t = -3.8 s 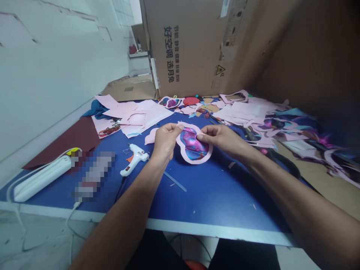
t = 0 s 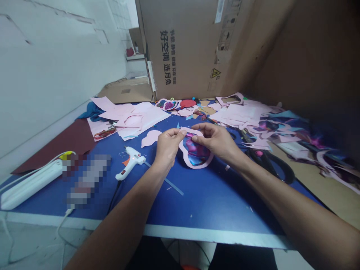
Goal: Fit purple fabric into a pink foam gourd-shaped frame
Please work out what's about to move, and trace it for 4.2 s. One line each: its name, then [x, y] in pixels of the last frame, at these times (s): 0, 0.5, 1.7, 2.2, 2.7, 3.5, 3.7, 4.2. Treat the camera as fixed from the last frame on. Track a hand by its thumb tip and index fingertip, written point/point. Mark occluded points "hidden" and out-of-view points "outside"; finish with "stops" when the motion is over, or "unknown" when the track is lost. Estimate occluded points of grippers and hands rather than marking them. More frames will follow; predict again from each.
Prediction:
purple patterned fabric with pink backing: [196, 149] [193, 146] [190, 142] [191, 142] [190, 142] [180, 134] stops
pink foam gourd-shaped frame: [196, 149] [193, 145] [190, 142] [191, 142] [190, 142] [180, 134] [180, 134] [178, 133]
left hand: [189, 130]/[185, 134] [185, 127]/[182, 133] [181, 124]/[177, 131] [179, 124]/[177, 131] [179, 124]/[177, 130] [167, 118]/[165, 125] [165, 118]/[163, 125] [164, 118]/[163, 124]
right hand: [189, 139]/[191, 129] [195, 128]/[194, 127] [191, 141]/[191, 127] [191, 139]/[192, 127] [190, 143]/[190, 128] [187, 148]/[190, 139] [186, 148]/[191, 140] [189, 144]/[190, 135]

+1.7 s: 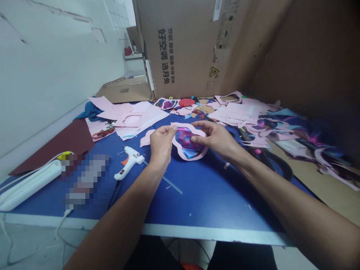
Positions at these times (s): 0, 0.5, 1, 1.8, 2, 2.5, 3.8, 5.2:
purple patterned fabric with pink backing: [189, 141] [189, 141] [189, 141] [179, 133] [178, 133] [176, 133] [193, 148] [202, 143]
pink foam gourd-shaped frame: [189, 141] [189, 141] [189, 141] [179, 133] [178, 133] [176, 132] [193, 147] [202, 142]
left hand: [179, 123]/[176, 130] [178, 123]/[176, 130] [178, 123]/[176, 129] [165, 118]/[163, 124] [164, 117]/[162, 124] [162, 118]/[161, 123] [188, 128]/[183, 134] [202, 137]/[193, 145]
right hand: [189, 140]/[190, 126] [189, 138]/[190, 126] [189, 142]/[189, 127] [186, 147]/[189, 138] [185, 147]/[190, 139] [187, 143]/[189, 134] [186, 135]/[192, 139] [197, 124]/[204, 130]

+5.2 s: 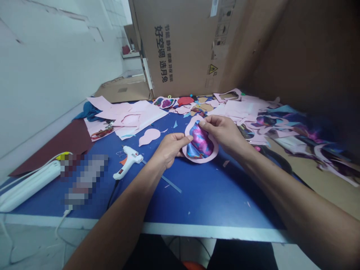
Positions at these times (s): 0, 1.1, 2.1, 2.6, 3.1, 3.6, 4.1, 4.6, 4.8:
purple patterned fabric with pink backing: [200, 141] [196, 148] [187, 143] [180, 137] [180, 136] [181, 137] [181, 136] [184, 140] [188, 143]
pink foam gourd-shaped frame: [200, 140] [196, 147] [187, 142] [180, 137] [180, 136] [181, 137] [181, 136] [184, 139] [188, 142]
left hand: [200, 136]/[192, 144] [193, 130]/[188, 133] [177, 122]/[174, 128] [167, 118]/[165, 124] [167, 118]/[165, 125] [167, 118]/[165, 124] [170, 119]/[166, 126] [175, 122]/[171, 127] [180, 124]/[177, 129]
right hand: [195, 123]/[203, 128] [188, 131]/[197, 135] [186, 142]/[190, 138] [188, 142]/[192, 131] [188, 140]/[192, 132] [187, 138]/[193, 135] [188, 134]/[194, 137] stops

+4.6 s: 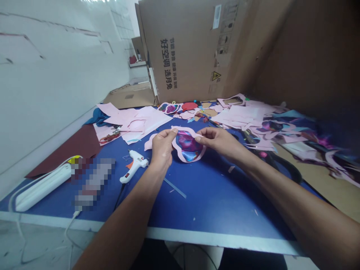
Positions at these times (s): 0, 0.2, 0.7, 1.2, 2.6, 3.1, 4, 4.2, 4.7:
purple patterned fabric with pink backing: [189, 145] [193, 148] [196, 153] [202, 160] [208, 142] [202, 151] [197, 155] [192, 148] [193, 148]
pink foam gourd-shaped frame: [189, 144] [193, 147] [196, 152] [202, 159] [208, 141] [202, 150] [197, 154] [192, 147] [193, 147]
left hand: [180, 127]/[176, 132] [185, 129]/[181, 134] [190, 132]/[185, 138] [197, 137]/[193, 142] [207, 149]/[203, 148] [200, 139]/[196, 138] [192, 135]/[188, 139] [185, 130]/[181, 135] [183, 130]/[180, 134]
right hand: [193, 139]/[196, 141] [192, 140]/[198, 142] [191, 140]/[197, 142] [190, 140]/[197, 144] [207, 122]/[211, 128] [197, 131]/[203, 135] [191, 139]/[197, 143] [190, 149]/[192, 141] [191, 148]/[194, 139]

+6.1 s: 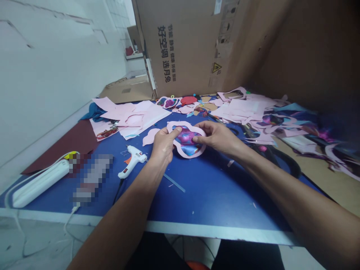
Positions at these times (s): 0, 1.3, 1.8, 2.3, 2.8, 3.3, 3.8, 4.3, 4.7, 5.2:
purple patterned fabric with pink backing: [188, 141] [183, 134] [187, 133] [188, 136] [187, 135] [187, 136] [186, 137] [186, 138] [186, 139] [194, 144]
left hand: [185, 126]/[180, 127] [175, 123]/[170, 122] [178, 123]/[172, 121] [182, 124]/[175, 123] [181, 124]/[176, 123] [181, 125]/[176, 123] [181, 125]/[177, 122] [181, 126]/[178, 123] [183, 126]/[180, 124] [191, 131]/[189, 131]
right hand: [189, 142]/[192, 132] [193, 126]/[197, 136] [196, 127]/[198, 122] [194, 125]/[200, 129] [194, 126]/[201, 130] [193, 125]/[202, 130] [193, 126]/[202, 129] [199, 120]/[200, 122] [193, 129]/[196, 128] [194, 127]/[196, 131]

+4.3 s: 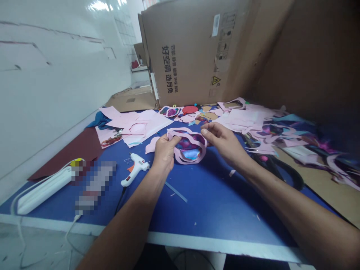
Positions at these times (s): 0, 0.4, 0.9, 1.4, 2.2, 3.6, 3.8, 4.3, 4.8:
purple patterned fabric with pink backing: [188, 147] [188, 148] [196, 153] [198, 157] [207, 141] [180, 140] [174, 137] [172, 137] [176, 138]
pink foam gourd-shaped frame: [188, 148] [187, 148] [192, 153] [191, 157] [196, 161] [200, 173] [200, 173] [202, 175] [201, 176]
left hand: [183, 135]/[180, 133] [185, 136]/[183, 134] [193, 141]/[191, 140] [199, 144]/[194, 145] [188, 142]/[187, 143] [176, 130]/[171, 134] [167, 127]/[161, 134] [167, 127]/[162, 134] [169, 130]/[166, 137]
right hand: [201, 131]/[201, 131] [194, 139]/[197, 137] [195, 137]/[198, 140] [192, 142]/[197, 146] [209, 130]/[211, 135] [199, 144]/[202, 146] [195, 156]/[197, 155] [188, 157]/[189, 154] [197, 156]/[205, 155]

